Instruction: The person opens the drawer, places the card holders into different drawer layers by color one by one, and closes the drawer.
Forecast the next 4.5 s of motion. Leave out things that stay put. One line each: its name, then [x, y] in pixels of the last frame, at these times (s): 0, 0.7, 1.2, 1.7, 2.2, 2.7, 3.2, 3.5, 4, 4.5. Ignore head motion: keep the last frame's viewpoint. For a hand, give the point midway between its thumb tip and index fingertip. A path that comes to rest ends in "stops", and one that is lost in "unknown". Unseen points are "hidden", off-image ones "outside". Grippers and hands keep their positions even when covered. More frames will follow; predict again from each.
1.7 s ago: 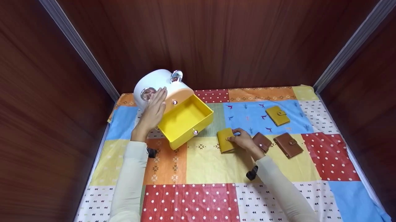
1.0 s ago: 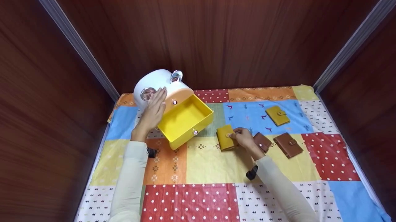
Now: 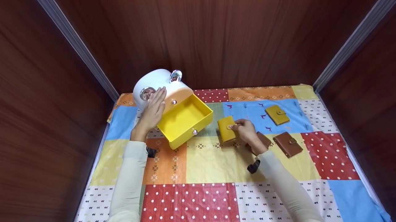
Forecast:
yellow card holder: [227, 129] [227, 124] [228, 120] [228, 117] [226, 114] [224, 112] [220, 110] [217, 109] [210, 109] [205, 108]
right hand: [235, 123] [235, 118] [236, 115] [236, 112] [234, 108] [232, 107] [228, 104] [225, 103] [219, 103] [213, 102]

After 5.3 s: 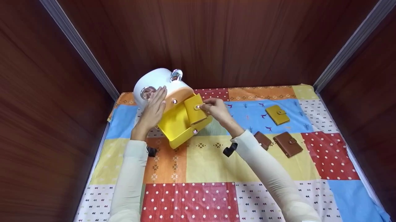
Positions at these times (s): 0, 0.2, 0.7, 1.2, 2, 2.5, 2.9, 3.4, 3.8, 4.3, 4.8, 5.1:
yellow card holder: [196, 109] [193, 110] [186, 113] [183, 115] [180, 118] stops
right hand: [204, 102] [201, 104] [194, 106] [190, 110] [188, 112] [191, 112] [191, 111] [197, 107] [205, 103] [217, 100] [231, 97] [240, 96]

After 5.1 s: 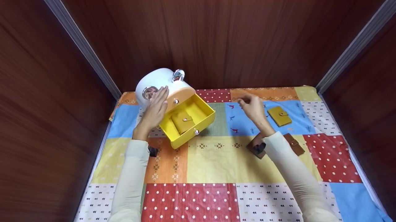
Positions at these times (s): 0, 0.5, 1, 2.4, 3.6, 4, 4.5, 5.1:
right hand: [241, 97] [256, 96] [266, 98] [281, 107] [284, 119] [283, 120] [286, 119] [284, 121]

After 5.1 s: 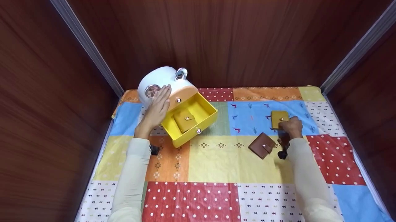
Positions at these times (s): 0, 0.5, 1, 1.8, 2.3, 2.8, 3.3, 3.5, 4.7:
yellow card holder: [280, 120] [280, 120] [279, 119] [278, 119] [278, 119] [277, 118] [275, 116] [273, 115] [265, 108]
right hand: [287, 122] [289, 119] [291, 118] [291, 117] [290, 116] [288, 115] [286, 112] [285, 111] [277, 104]

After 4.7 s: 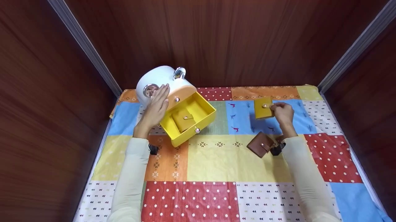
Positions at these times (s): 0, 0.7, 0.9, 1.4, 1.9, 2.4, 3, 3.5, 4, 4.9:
yellow card holder: [264, 107] [259, 103] [257, 102] [251, 100] [245, 99] [239, 99] [233, 99] [227, 99] [220, 100] [208, 102]
right hand: [275, 103] [270, 98] [269, 97] [263, 95] [257, 95] [252, 93] [245, 94] [238, 94] [231, 94] [219, 96]

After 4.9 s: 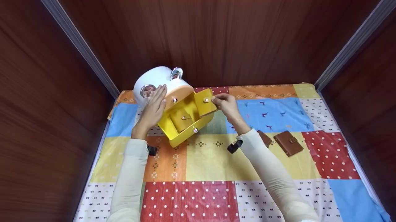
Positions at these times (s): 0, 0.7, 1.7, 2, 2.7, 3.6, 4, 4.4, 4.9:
yellow card holder: [205, 102] [198, 104] [190, 109] [189, 111] [191, 113] stops
right hand: [216, 96] [207, 98] [199, 102] [197, 104] [199, 103] [204, 104] [207, 112] [205, 127] [199, 131]

